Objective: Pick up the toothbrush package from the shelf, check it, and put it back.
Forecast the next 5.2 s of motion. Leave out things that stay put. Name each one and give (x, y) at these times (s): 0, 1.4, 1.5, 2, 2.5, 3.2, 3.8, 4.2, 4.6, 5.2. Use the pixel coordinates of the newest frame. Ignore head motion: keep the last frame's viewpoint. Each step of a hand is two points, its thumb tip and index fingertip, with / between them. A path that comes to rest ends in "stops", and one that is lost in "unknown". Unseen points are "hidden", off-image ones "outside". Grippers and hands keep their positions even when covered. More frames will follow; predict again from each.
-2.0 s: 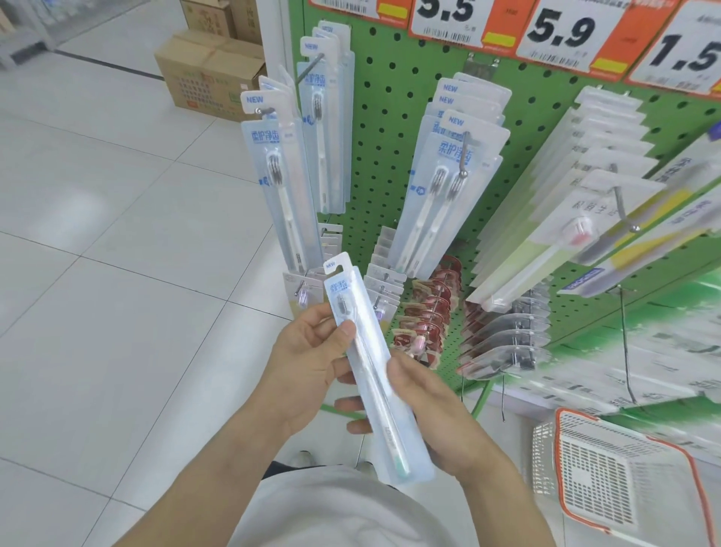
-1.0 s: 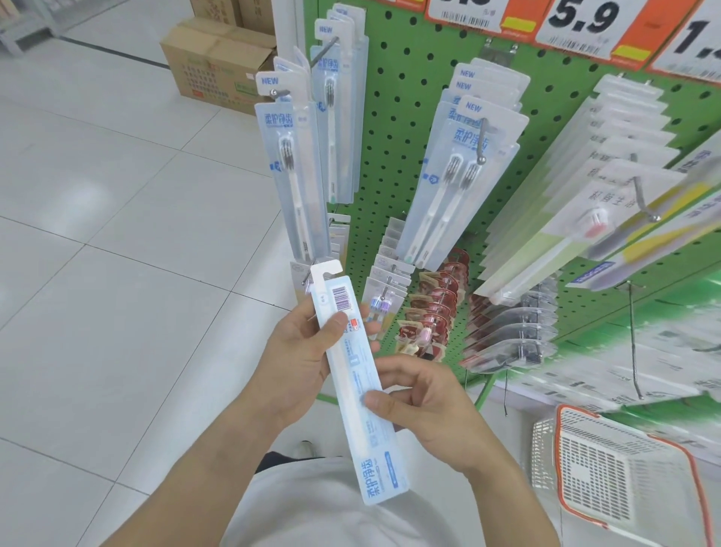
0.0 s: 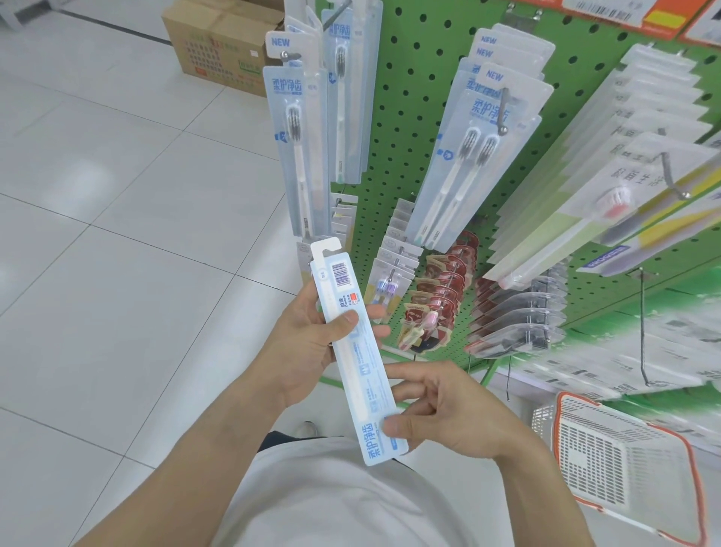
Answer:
light blue single toothbrush package: (357, 352) (369, 346) (376, 345) (347, 251) (320, 208) (309, 203) (302, 163) (302, 153) (297, 149) (301, 155)
light blue single toothbrush package: (344, 90) (344, 90) (344, 90) (344, 90) (344, 90) (344, 90) (344, 90) (351, 64) (350, 71) (368, 146)
left hand: (359, 316)/(355, 275) (362, 290)/(362, 285) (377, 294)/(369, 275) (345, 217)/(335, 187) (299, 152)/(299, 95) (292, 143)/(265, 102) (341, 158)/(302, 93) (339, 129)/(303, 68) (326, 112)/(290, 32) (260, 124)/(238, 68)
right hand: (381, 422)/(360, 370) (343, 368)/(360, 299) (358, 343)/(359, 300) (347, 255)/(352, 248) (315, 195)/(320, 199) (302, 180)/(308, 201) (372, 152)/(359, 107) outside outside (364, 12)/(354, 13)

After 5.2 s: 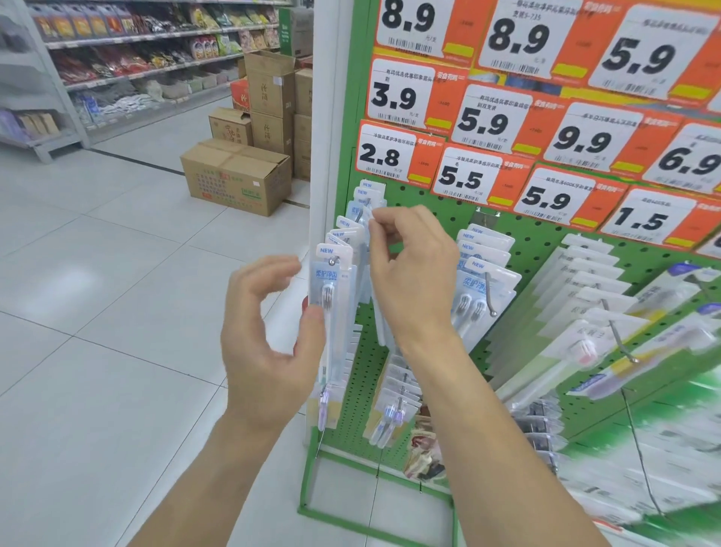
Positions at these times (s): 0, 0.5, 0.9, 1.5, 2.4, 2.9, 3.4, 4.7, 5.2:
light blue single toothbrush package: (380, 299) (383, 365) (383, 445) (395, 512) (414, 505) (418, 493) (415, 495) (394, 487) (393, 511)
left hand: (309, 305)/(297, 268) (370, 414)/(363, 389) (393, 443)/(394, 431) (389, 478)/(399, 467) (422, 545)/outside (427, 539)/(429, 533) (417, 526)/(429, 531) (389, 518)/(409, 528) outside
right hand: (382, 223)/(375, 224) (405, 323)/(403, 316) (411, 393)/(411, 384) (399, 441)/(395, 457) (418, 432)/(403, 430) (415, 430)/(401, 433) (406, 448)/(400, 441) (407, 440)/(418, 424) (410, 426)/(409, 429)

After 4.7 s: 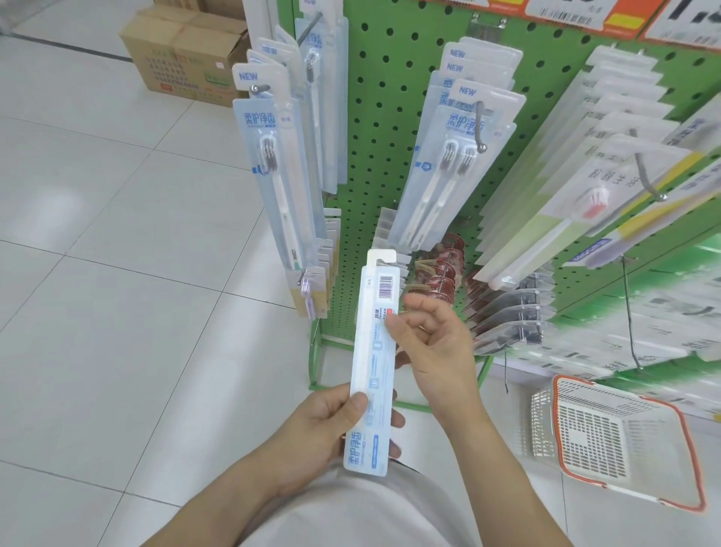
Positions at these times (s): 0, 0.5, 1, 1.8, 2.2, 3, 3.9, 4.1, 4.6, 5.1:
light blue single toothbrush package: (375, 363) (375, 384) (370, 382) (373, 377) (368, 338) (317, 220) (282, 197) (284, 191) (279, 184) (279, 184)
light blue single toothbrush package: (323, 102) (323, 102) (323, 102) (323, 102) (323, 102) (323, 102) (323, 102) (323, 102) (323, 102) (329, 120)
left hand: (369, 390)/(390, 397) (379, 439)/(389, 424) (381, 441)/(389, 420) (368, 397)/(390, 402) (352, 376)/(347, 368) (289, 222)/(290, 215) (268, 177)/(233, 137) (282, 153)/(254, 94) (313, 56)/outside (307, 61)/(311, 25)
right hand: (386, 319)/(399, 304) (390, 306)/(390, 310) (370, 336)/(374, 307) (385, 336)/(381, 299) (397, 313)/(376, 308) (331, 207)/(312, 184) (300, 187)/(301, 211) (306, 179)/(311, 203) (312, 207)/(325, 190) (330, 5)/outside

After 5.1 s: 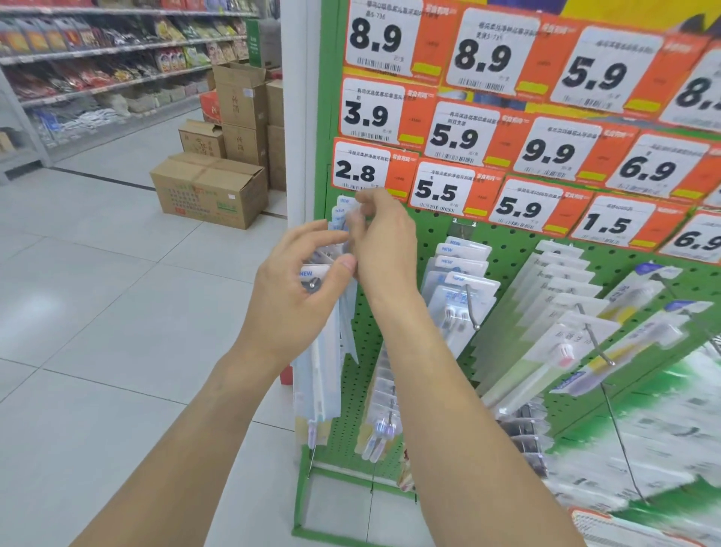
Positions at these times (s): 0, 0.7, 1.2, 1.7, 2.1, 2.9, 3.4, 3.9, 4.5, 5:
light blue single toothbrush package: (347, 276) (359, 287) (370, 292) (381, 418) (380, 515) (393, 529) (426, 506) (435, 483) (443, 491) (446, 492)
left hand: (346, 258)/(349, 235) (351, 250)/(347, 235) (301, 242)/(309, 223) (408, 422)/(402, 388) (402, 472)/(399, 447) (403, 514)/(420, 519) outside outside outside outside/(424, 537)
right hand: (357, 215)/(354, 201) (358, 224)/(355, 219) (391, 262)/(388, 261) (422, 389)/(425, 379) (405, 450)/(403, 457) (409, 468)/(405, 479) (447, 461)/(436, 454) (449, 490)/(437, 471) (448, 503)/(437, 449) (486, 448)/(476, 420)

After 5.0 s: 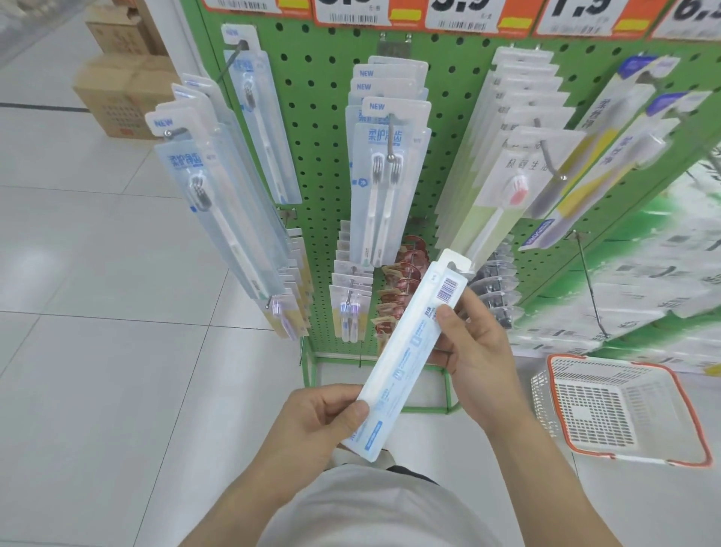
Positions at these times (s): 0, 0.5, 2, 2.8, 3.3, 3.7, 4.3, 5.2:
light blue single toothbrush package: (408, 355) (404, 363) (259, 327) (207, 268) (197, 249) (205, 243) (207, 214) (214, 183)
left hand: (363, 406)/(380, 394) (346, 402)/(367, 400) (273, 351)/(282, 343) (218, 286)/(238, 283) (211, 277)/(231, 272) (216, 273)/(231, 267) (176, 209)/(176, 191) (229, 31)/(217, 29)
right hand: (439, 308)/(430, 284) (436, 313)/(436, 304) (247, 328)/(274, 317) (152, 217)/(184, 224) (142, 211)/(193, 211) (167, 195)/(209, 211) (168, 191)/(247, 161) (194, 173)/(247, 94)

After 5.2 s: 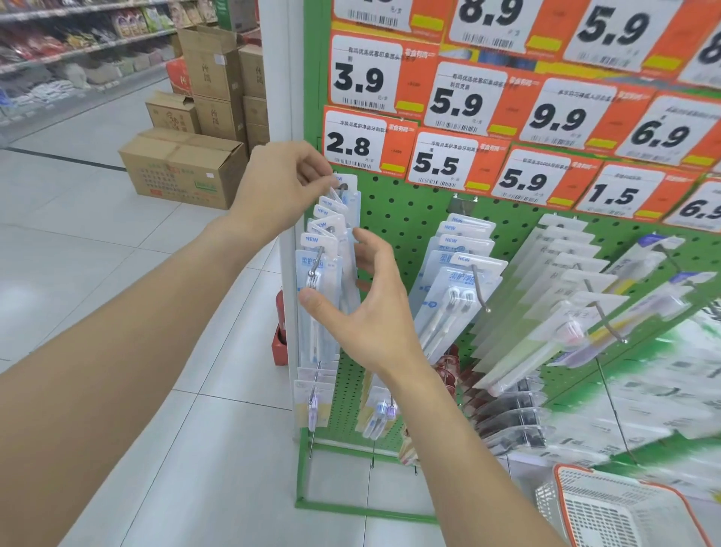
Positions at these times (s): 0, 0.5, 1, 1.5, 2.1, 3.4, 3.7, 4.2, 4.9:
light blue single toothbrush package: (350, 231) (352, 223) (357, 229) (369, 231) (376, 223) (339, 254) (331, 392) (318, 496) outside
left hand: (338, 178)/(329, 175) (338, 179)/(332, 175) (338, 183)/(342, 178) (342, 185)/(347, 180) (365, 158)/(368, 158) (244, 12)/(254, 11) (304, 287)/(320, 286) (293, 437)/(308, 419) outside
right hand: (304, 291)/(353, 230) (299, 294)/(344, 240) (305, 293)/(343, 245) (305, 291)/(342, 244) (301, 293)/(345, 241) (356, 293)/(360, 268) (344, 433)/(332, 420) (317, 526)/(308, 506) outside

